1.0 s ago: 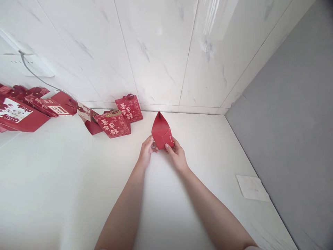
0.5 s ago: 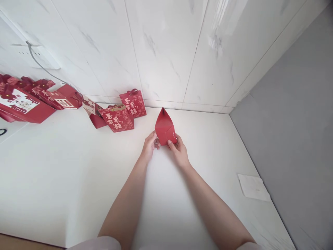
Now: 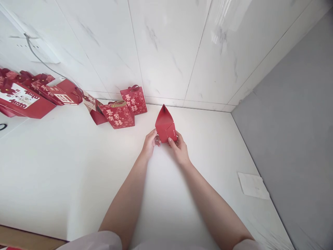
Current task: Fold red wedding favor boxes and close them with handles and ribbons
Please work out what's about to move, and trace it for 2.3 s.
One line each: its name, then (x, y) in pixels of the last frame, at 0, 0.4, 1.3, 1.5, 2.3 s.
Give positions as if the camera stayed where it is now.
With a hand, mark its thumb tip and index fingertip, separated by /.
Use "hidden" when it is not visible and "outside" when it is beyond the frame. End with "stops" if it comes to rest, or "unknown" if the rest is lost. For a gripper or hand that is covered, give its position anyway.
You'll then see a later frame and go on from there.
red favor box with white printed panel and ribbon handle: (165, 126) (164, 127) (165, 136) (165, 136) (164, 144)
left hand: (158, 130)/(163, 131) (149, 131)/(162, 135) (149, 130)/(156, 131) stops
right hand: (170, 138)/(173, 130) (176, 136)/(173, 129) (179, 137)/(175, 136) (179, 136)/(174, 135) (187, 137)/(172, 139)

